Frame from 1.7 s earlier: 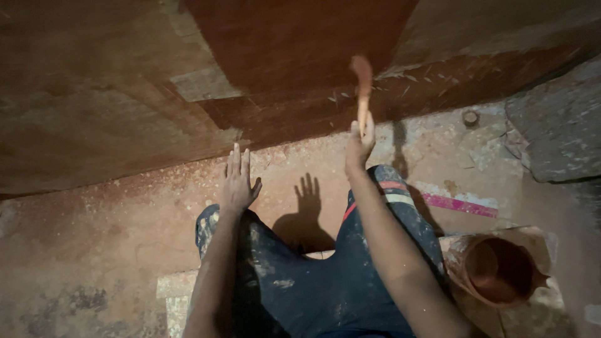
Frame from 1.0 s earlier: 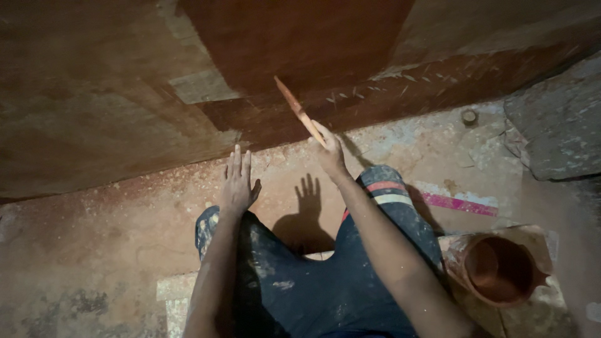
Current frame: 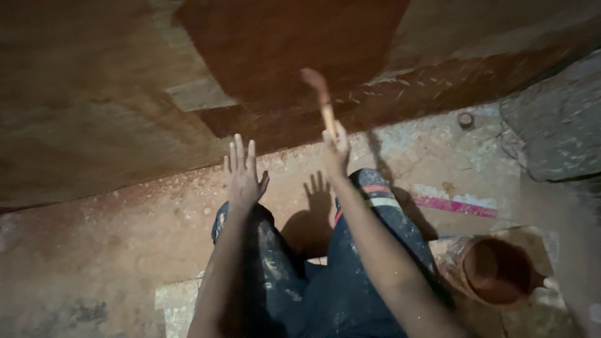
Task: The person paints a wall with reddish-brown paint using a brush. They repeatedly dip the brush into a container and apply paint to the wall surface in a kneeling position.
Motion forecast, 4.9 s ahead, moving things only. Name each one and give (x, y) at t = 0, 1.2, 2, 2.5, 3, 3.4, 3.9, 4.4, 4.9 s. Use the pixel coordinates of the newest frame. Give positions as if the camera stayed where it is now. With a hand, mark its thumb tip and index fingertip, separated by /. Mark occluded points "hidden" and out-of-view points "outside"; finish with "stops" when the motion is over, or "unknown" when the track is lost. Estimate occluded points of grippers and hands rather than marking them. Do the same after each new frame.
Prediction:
wide paintbrush with orange handle: (325, 103) (349, 108) (370, 114) (293, 121) (339, 109) (319, 108) (330, 109) (308, 115) (357, 104)
left hand: (267, 171)/(249, 139) (257, 177)/(243, 148) stops
right hand: (325, 134)/(333, 121) (346, 130)/(355, 117) (351, 138)/(367, 119) (314, 147)/(316, 127) (337, 137)/(345, 118) (326, 143)/(332, 121) (330, 138)/(336, 118) (321, 144)/(321, 125) (346, 131)/(357, 117)

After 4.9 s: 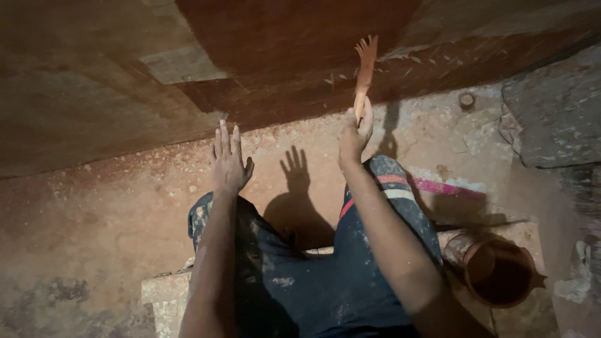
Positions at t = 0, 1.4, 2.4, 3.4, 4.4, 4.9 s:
wide paintbrush with orange handle: (363, 83) (309, 91) (281, 90) (267, 73) (312, 82) (324, 90)
left hand: (250, 159)/(235, 126) (251, 158)/(237, 127) (253, 159)/(239, 128) (256, 158)/(240, 128) (256, 155)/(239, 126) (262, 155)/(241, 128)
right hand: (350, 112)/(362, 97) (315, 126)/(321, 101) (299, 127)/(302, 100) (286, 116)/(289, 83) (327, 118)/(333, 96) (327, 118)/(333, 99)

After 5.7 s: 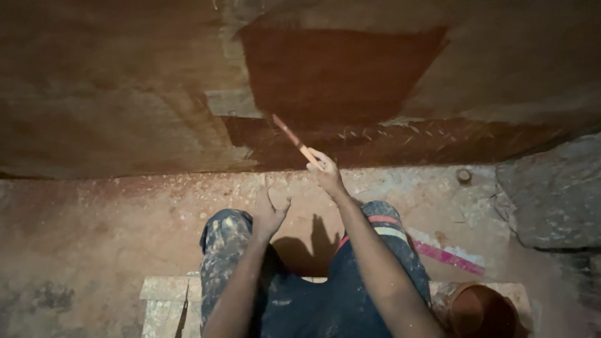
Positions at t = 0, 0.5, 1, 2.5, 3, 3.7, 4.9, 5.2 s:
wide paintbrush with orange handle: (299, 144) (331, 140) (372, 137) (315, 144) (362, 144) (311, 148) (511, 326) outside
left hand: (288, 200)/(262, 178) (290, 200)/(264, 183) (281, 201)/(259, 186) (301, 216)/(283, 193) (296, 213)/(276, 192) (293, 212)/(274, 191) outside/(488, 299) (453, 322)/(457, 279)
right hand: (313, 163)/(316, 148) (333, 161)/(338, 148) (357, 155)/(366, 144) (324, 170)/(327, 157) (355, 161)/(360, 152) (325, 168)/(325, 155) outside/(533, 331) outside

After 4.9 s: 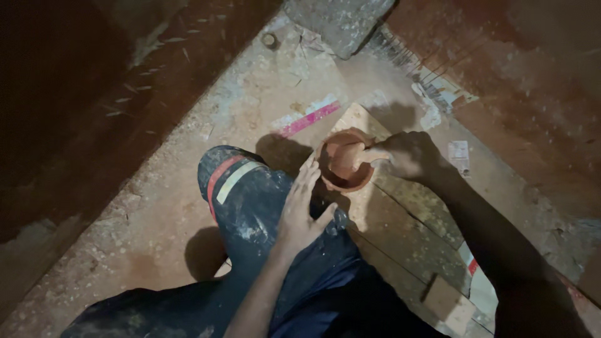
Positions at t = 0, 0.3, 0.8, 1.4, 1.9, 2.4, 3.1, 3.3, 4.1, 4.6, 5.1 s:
wide paintbrush with orange handle: (354, 157) (364, 161) (337, 193) (105, 178) (44, 205) (37, 194) (56, 216) (112, 137) (50, 196) (70, 165) (63, 155)
left hand: (331, 201)/(314, 165) (315, 202)/(290, 168) (321, 209)/(299, 175) (71, 245)/(37, 254) (71, 240)/(37, 251) (65, 241)/(38, 252) (71, 242)/(45, 252) (73, 241)/(49, 251) (88, 243)/(65, 250) (101, 244)/(79, 249) (109, 241)/(86, 247)
right hand: (382, 164)/(366, 146) (406, 163)/(389, 155) (413, 145)/(407, 134) (158, 194)/(144, 181) (87, 212)/(72, 200) (93, 212)/(71, 196) (111, 205)/(96, 192) (127, 172)/(123, 156) (99, 184)/(92, 168) (116, 168)/(107, 154) (109, 160)/(100, 141)

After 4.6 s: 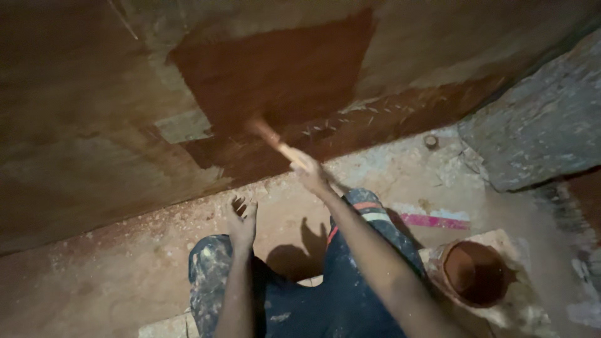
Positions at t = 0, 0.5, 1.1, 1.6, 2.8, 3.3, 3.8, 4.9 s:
wide paintbrush with orange handle: (276, 141) (286, 134) (279, 155) (244, 173) (249, 165) (216, 79) (207, 81) (231, 143)
left hand: (253, 202)/(236, 195) (257, 204)/(240, 196) (260, 204)/(244, 193) (262, 196)/(268, 196) (251, 161)/(257, 178) (227, 124)/(241, 131) (217, 121)/(230, 129) (227, 157)/(240, 167)
right hand: (297, 161)/(299, 148) (307, 156)/(310, 140) (299, 170)/(296, 156) (263, 207)/(261, 187) (268, 222)/(277, 202) (267, 222)/(275, 202) (265, 220)/(274, 203) (266, 214)/(273, 202)

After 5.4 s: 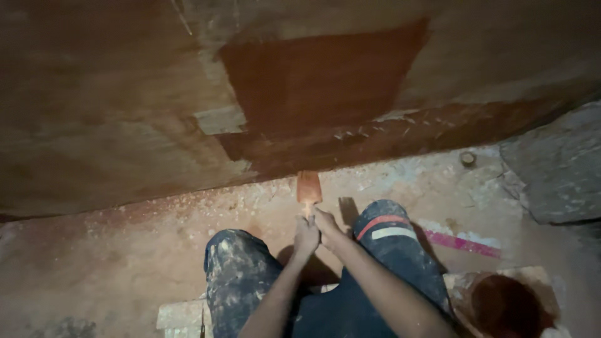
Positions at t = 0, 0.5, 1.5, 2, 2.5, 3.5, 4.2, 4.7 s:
wide paintbrush with orange handle: (309, 192) (307, 87) (313, 67) (321, 162) (326, 57) (291, 48) (339, 121) (348, 104)
left hand: (311, 213)/(309, 221) (295, 200)/(292, 204) (300, 202)/(292, 204) (298, 202)/(289, 202) (300, 204)/(290, 204) (303, 202)/(292, 200) (304, 206)/(292, 203) (305, 207)/(285, 198)
right hand: (310, 203)/(304, 210) (315, 119)/(308, 124) (320, 99)/(314, 109) (321, 169)/(319, 178) (332, 91)/(325, 101) (299, 80)/(294, 93) (342, 136)/(338, 139) (352, 125)/(345, 130)

